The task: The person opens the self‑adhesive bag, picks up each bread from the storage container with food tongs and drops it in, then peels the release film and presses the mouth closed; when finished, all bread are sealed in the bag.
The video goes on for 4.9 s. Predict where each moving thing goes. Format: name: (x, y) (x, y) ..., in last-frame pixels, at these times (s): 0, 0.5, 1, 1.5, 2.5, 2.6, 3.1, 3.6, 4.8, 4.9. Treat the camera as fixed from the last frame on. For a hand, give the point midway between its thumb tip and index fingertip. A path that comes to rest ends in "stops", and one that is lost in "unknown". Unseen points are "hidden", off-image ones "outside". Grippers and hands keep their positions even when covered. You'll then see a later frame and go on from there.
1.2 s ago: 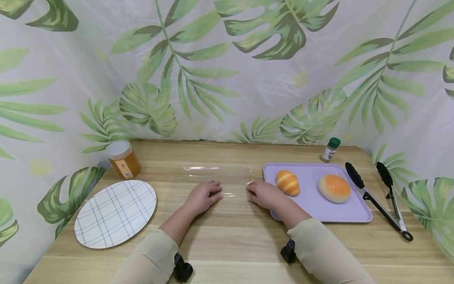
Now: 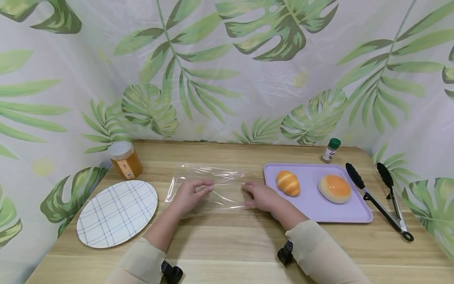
black and steel food tongs: (382, 199) (382, 199) (382, 199) (381, 198) (378, 198) (375, 204) (373, 211) (372, 211) (299, 198) (294, 199)
round bread bun: (334, 189) (334, 189) (334, 189) (334, 189) (334, 189) (334, 189) (334, 189) (334, 187) (259, 189) (255, 191)
right hand: (234, 194) (273, 181) (356, 185) (375, 195) (376, 208) (376, 212) (373, 219) (372, 219) (303, 199) (298, 199)

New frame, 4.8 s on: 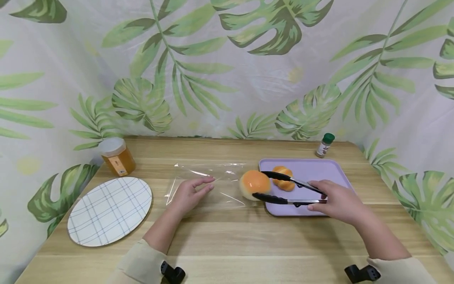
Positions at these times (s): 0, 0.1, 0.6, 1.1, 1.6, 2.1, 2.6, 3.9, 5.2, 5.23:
black and steel food tongs: (294, 193) (290, 194) (268, 195) (254, 195) (250, 196) (243, 197) (238, 197) (299, 191) (313, 196) (313, 196)
round bread bun: (254, 185) (250, 187) (231, 193) (218, 196) (214, 196) (209, 198) (208, 199) stops
right hand: (298, 194) (293, 194) (274, 194) (258, 194) (255, 194) (248, 195) (243, 195) (302, 195) (316, 204) (316, 204)

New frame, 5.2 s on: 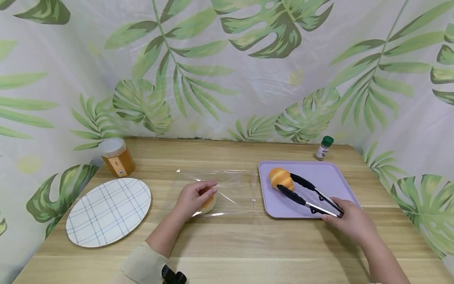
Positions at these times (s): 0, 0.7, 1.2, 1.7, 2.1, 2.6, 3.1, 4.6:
black and steel food tongs: (312, 198) (294, 202) (273, 199) (261, 196) (259, 198) (269, 198) (316, 195) (377, 196)
striped croissant: (282, 180) (256, 190) (239, 189) (231, 188) stops
right hand: (315, 206) (297, 207) (278, 202) (267, 199) (264, 201) (273, 202) (319, 203) (375, 199)

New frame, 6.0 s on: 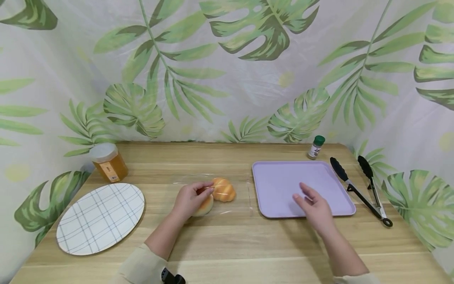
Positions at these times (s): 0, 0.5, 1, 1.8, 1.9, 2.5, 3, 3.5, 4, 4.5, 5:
clear self-adhesive plastic bag: (211, 195) (209, 193) (207, 194) (202, 205) (202, 205) (204, 202) (204, 203) (213, 193) (217, 178) (221, 177) (223, 179)
round bread bun: (204, 204) (204, 204) (205, 203) (199, 211) (198, 210) (199, 209) (199, 211) (215, 203) (222, 189) (225, 194) (226, 199)
striped croissant: (223, 190) (221, 185) (220, 186) (216, 187) (216, 187) (214, 187) (213, 187) (213, 173) (206, 170) (213, 175) (214, 181)
left hand: (206, 186) (204, 182) (205, 183) (200, 183) (200, 178) (207, 166) (209, 166) (196, 153) (178, 149) (180, 147) (180, 152)
right hand: (289, 187) (243, 205) (230, 197) (228, 197) (228, 197) (229, 197) (229, 195) (243, 173) (245, 156) (248, 147) (251, 152)

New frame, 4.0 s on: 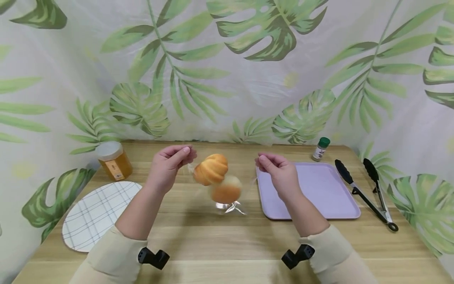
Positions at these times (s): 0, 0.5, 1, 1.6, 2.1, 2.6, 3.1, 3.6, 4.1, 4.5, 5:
clear self-adhesive plastic bag: (221, 178) (226, 178) (227, 179) stops
round bread bun: (226, 189) (230, 194) (231, 199) stops
striped croissant: (211, 170) (217, 175) (219, 181) (222, 183) (214, 185) (215, 186) stops
left hand: (183, 148) (186, 147) (185, 152) (188, 153) (188, 150) (193, 150) (197, 151) stops
right hand: (250, 156) (253, 147) (256, 153) (260, 154) (259, 148) (215, 149) (194, 149) (196, 149) (198, 149) (203, 144) (215, 142)

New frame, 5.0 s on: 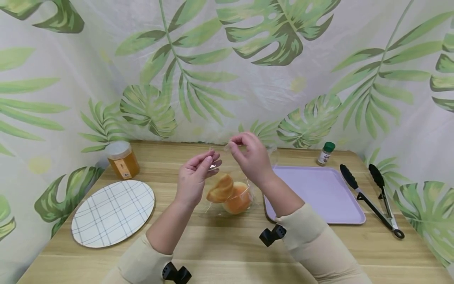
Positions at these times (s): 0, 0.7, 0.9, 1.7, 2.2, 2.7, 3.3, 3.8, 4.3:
thin clear release film strip: (223, 146) (267, 142) (280, 140) (323, 145) hidden hidden hidden hidden hidden
left hand: (206, 154) (199, 153) stops
right hand: (222, 143) (280, 135) (293, 135) (356, 141) (382, 146) (419, 182) (330, 223) (301, 234) (296, 225)

